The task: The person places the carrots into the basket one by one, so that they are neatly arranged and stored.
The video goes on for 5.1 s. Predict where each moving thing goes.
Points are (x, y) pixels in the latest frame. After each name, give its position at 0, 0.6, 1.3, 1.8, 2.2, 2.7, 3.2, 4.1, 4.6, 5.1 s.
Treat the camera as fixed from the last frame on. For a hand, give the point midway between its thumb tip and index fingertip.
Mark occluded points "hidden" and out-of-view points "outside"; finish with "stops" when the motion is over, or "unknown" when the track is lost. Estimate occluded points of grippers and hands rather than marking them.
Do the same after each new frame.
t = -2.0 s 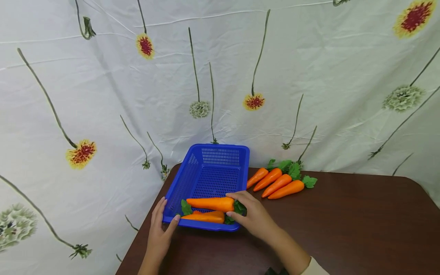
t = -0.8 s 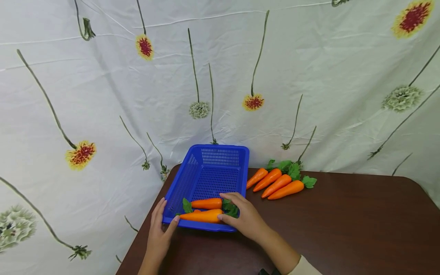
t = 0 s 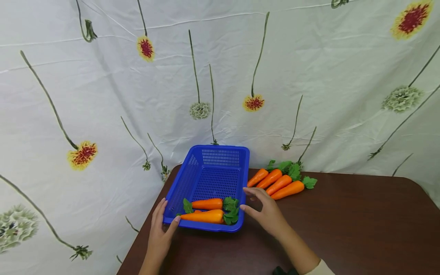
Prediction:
orange toy carrot: (289, 189) (289, 189) (289, 189) (288, 190) (288, 190) (290, 189) (290, 184) (277, 181) (259, 183) (243, 192)
right hand: (232, 197) (258, 189) (284, 182) (287, 181) (284, 186) (286, 188) (285, 186) (276, 183) (260, 186) (245, 195)

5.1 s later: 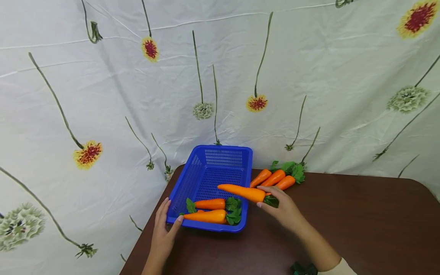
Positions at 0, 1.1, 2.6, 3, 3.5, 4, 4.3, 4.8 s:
orange toy carrot: (245, 192) (214, 203) (213, 199) stops
right hand: (247, 195) (217, 202) (214, 201) (220, 197) (233, 188) (250, 181) (260, 180) (273, 177)

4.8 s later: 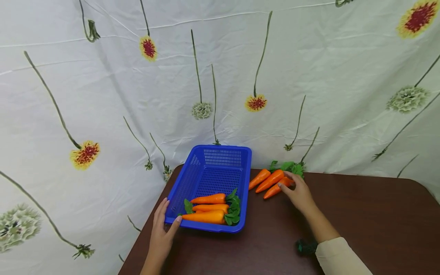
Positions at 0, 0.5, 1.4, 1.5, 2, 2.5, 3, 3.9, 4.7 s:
orange toy carrot: (279, 186) (279, 186) (282, 184) (283, 184) (283, 184) (283, 181) (281, 177) (264, 180) (239, 190)
right hand: (273, 177) (276, 175) (277, 182) (277, 182) (278, 184) (278, 184) (276, 181) (260, 184) (239, 190)

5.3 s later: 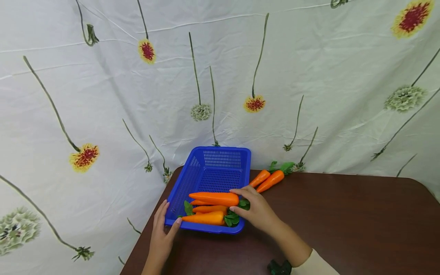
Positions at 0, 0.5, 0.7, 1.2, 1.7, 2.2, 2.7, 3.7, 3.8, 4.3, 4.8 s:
orange toy carrot: (218, 199) (209, 197) (206, 198) (208, 203) stops
right hand: (221, 199) (212, 198) (209, 197) (210, 197) (216, 193) (227, 188) (245, 179) (267, 174) stops

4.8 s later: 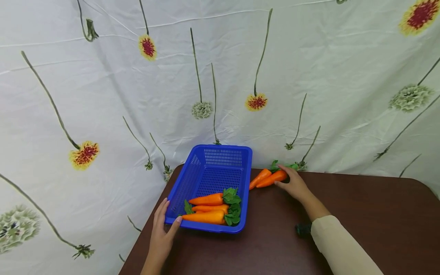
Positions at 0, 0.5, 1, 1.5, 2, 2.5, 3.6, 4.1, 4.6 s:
orange toy carrot: (273, 179) (275, 180) (276, 181) (276, 179) (270, 174) (257, 178) (227, 195) (217, 201) (209, 204)
right hand: (268, 173) (272, 178) (272, 180) (272, 180) (266, 177) (256, 180) (229, 196) (219, 202) (212, 204)

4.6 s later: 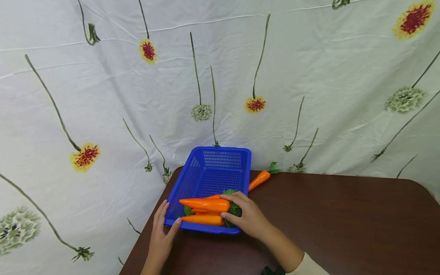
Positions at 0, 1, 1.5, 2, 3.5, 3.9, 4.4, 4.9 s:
right hand: (211, 205) (216, 199) (227, 191) (237, 185) (253, 173) (253, 175) (255, 179) (256, 181)

